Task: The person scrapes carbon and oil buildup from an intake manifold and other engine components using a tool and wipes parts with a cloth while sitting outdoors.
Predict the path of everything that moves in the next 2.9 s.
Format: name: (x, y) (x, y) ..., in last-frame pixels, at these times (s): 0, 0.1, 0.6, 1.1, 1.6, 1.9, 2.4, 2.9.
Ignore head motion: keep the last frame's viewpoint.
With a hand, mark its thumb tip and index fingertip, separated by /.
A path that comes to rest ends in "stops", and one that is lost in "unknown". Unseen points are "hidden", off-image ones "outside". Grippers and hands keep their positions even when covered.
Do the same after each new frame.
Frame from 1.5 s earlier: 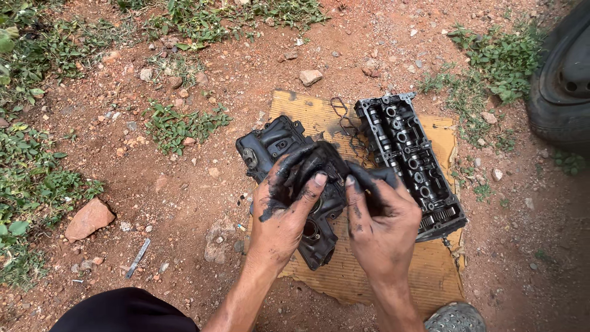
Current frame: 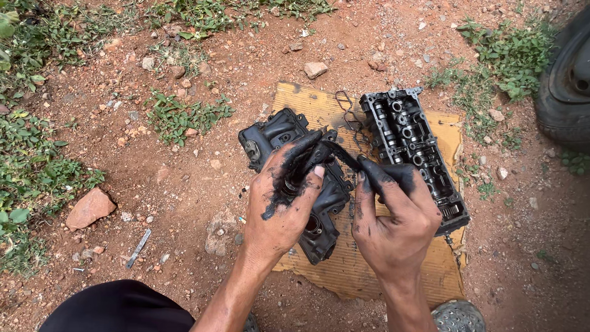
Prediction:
black oily engine pipe fitting: (307, 164) (306, 165) (308, 164) (311, 161) (319, 163) stops
thin black scraper tool: (348, 158) (344, 162) (345, 163) (335, 175) (356, 153) (356, 153) (342, 163) (344, 162)
right hand: (362, 180)/(366, 158) (357, 184)/(360, 161) (362, 182)/(362, 160) (359, 182)/(357, 164) (371, 173)/(376, 156) (369, 174)/(375, 157) (349, 185)/(352, 168) (359, 181)/(364, 163)

